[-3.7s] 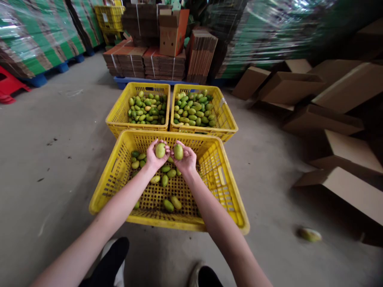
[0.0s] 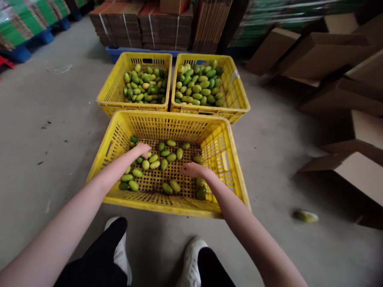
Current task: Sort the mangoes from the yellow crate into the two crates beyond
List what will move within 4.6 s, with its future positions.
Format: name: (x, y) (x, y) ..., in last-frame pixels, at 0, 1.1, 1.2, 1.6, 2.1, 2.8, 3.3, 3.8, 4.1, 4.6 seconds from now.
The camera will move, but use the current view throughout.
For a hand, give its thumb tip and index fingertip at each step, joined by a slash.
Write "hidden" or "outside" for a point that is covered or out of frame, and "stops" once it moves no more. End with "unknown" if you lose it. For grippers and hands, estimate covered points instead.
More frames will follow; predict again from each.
bright green mango: hidden (156, 137) (156, 135) (161, 141) (162, 141) (163, 138) (164, 137) (167, 143) (164, 145) (164, 121)
yellow-green mango: (175, 186) (171, 177) (170, 165) (176, 140) (174, 142) (174, 141) (176, 139) (177, 140) (175, 142) (178, 117)
left hand: (148, 159)/(150, 153) (162, 144)/(158, 136) (162, 143)/(157, 134) (165, 148)/(166, 136) (166, 148)/(167, 137) (161, 143)/(163, 130) (161, 138)/(164, 136) (165, 144)/(166, 140) (166, 146)/(167, 142) (161, 119)/(166, 120)
right hand: (181, 173)/(182, 172) (173, 183)/(173, 177) (171, 172)/(172, 166) (171, 147)/(178, 142) (170, 146)/(176, 145) (172, 147)/(176, 139) (178, 141)/(179, 140) (173, 143)/(173, 143) (171, 146)/(178, 144) (180, 115)/(181, 119)

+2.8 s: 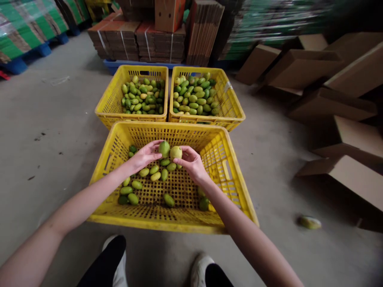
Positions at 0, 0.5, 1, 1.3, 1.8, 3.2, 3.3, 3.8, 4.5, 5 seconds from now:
bright green mango: (164, 149) (165, 148) (167, 154) (164, 156) (164, 133) (162, 131) (165, 133) (164, 131) stops
yellow-green mango: (176, 153) (178, 151) (179, 152) (177, 153) (181, 128) (177, 126) (180, 124) (180, 121) (179, 119) (179, 123)
left hand: (163, 155)/(164, 141) (162, 150)/(165, 147) (166, 156)/(167, 151) (167, 158)/(167, 153) (162, 131)/(167, 131) (159, 130)/(160, 126) (161, 129)/(162, 126) (164, 128)/(163, 126) (162, 128)/(162, 126) (157, 123)/(159, 125)
right hand: (174, 160)/(177, 150) (179, 153)/(180, 151) (175, 155)/(174, 154) (172, 158)/(179, 154) (181, 127)/(181, 130) (181, 125)/(177, 128) (176, 126)/(175, 128) (181, 123)/(177, 130) (177, 120)/(173, 130) (185, 120)/(180, 127)

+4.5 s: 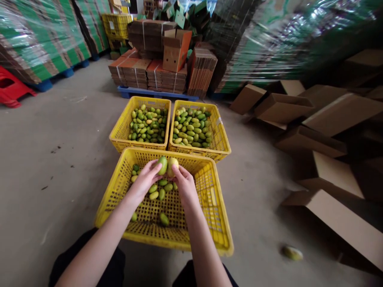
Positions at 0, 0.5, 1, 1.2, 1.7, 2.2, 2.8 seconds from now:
left hand: (162, 165)/(162, 162) (158, 162)/(160, 162) (166, 168)/(161, 164) (165, 166)/(163, 166) (159, 161)/(159, 163) (160, 163)/(160, 163) (168, 174)/(164, 161)

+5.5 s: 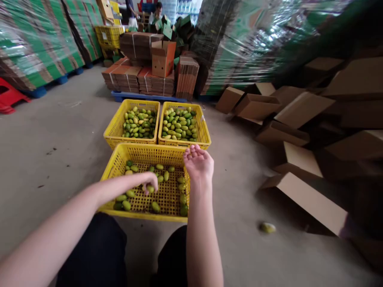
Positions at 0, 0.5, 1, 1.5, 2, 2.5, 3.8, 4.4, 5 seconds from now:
pale yellow mango: (129, 173) (129, 173) (129, 173) (129, 173) hidden hidden (153, 167) (152, 165) (149, 163)
olive green mango: hidden (180, 180) (180, 180) (180, 180) (178, 183) (175, 185) (163, 171) (162, 169) (161, 169)
right hand: (196, 149)/(197, 146) (222, 154)/(223, 153) (165, 193)/(164, 192) (182, 189)/(178, 182) (175, 186)/(174, 183) (178, 189)/(175, 184) (161, 174)/(162, 168) (164, 168)/(163, 171) (160, 174)/(162, 164)

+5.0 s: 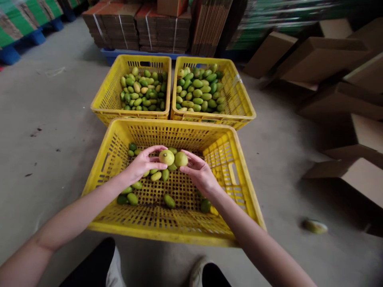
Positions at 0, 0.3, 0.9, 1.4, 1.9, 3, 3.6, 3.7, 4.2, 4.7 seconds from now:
pale yellow mango: (166, 158) (166, 152) (153, 160) (159, 163) (152, 166) (161, 163) (168, 159) (169, 161) stops
olive green mango: (181, 159) (180, 159) (188, 167) (187, 169) (189, 175) (188, 169) (185, 165) (183, 166) (186, 163) (185, 164)
left hand: (168, 168)/(167, 150) (162, 157)/(163, 145) (158, 150)/(162, 157) (161, 148)/(165, 157) (154, 152)/(159, 158) (158, 153)/(169, 165) (173, 169)/(170, 152) (173, 171)/(171, 153) (172, 173)/(173, 153) (171, 175)/(173, 154)
right hand: (179, 169)/(181, 151) (182, 167)/(180, 150) (190, 155)/(187, 162) (189, 153)/(180, 165) (189, 153)/(183, 168) (186, 157)/(179, 165) (178, 170)/(190, 158) (176, 172)/(187, 160) (178, 167)/(188, 157) (178, 168)/(187, 157)

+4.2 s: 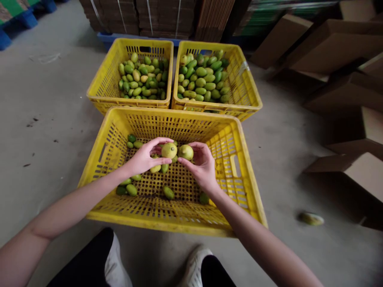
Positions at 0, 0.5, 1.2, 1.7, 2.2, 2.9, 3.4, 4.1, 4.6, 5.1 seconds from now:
pale yellow mango: (169, 151) (170, 151) (167, 147) (169, 150) (168, 153) (169, 150) (167, 150) (156, 148) (158, 146) (174, 77)
olive green mango: (186, 152) (185, 153) (186, 151) (184, 152) (184, 160) (186, 149) (183, 154) (189, 150) (185, 153) (212, 72)
left hand: (172, 163)/(173, 143) (170, 165)/(173, 143) (169, 159)/(170, 139) (170, 155)/(171, 143) (166, 145)/(169, 154) (170, 160)/(168, 144) (166, 141)/(166, 150) (155, 139)/(164, 144) (159, 138)/(159, 137) (166, 65)/(176, 57)
right hand: (178, 157)/(189, 147) (178, 157)/(187, 147) (179, 156)/(188, 146) (182, 153)/(184, 149) (188, 147)/(181, 152) (184, 159)/(194, 146) (185, 154)/(180, 143) (190, 138)/(182, 142) (185, 132)/(176, 142) (216, 38)/(209, 61)

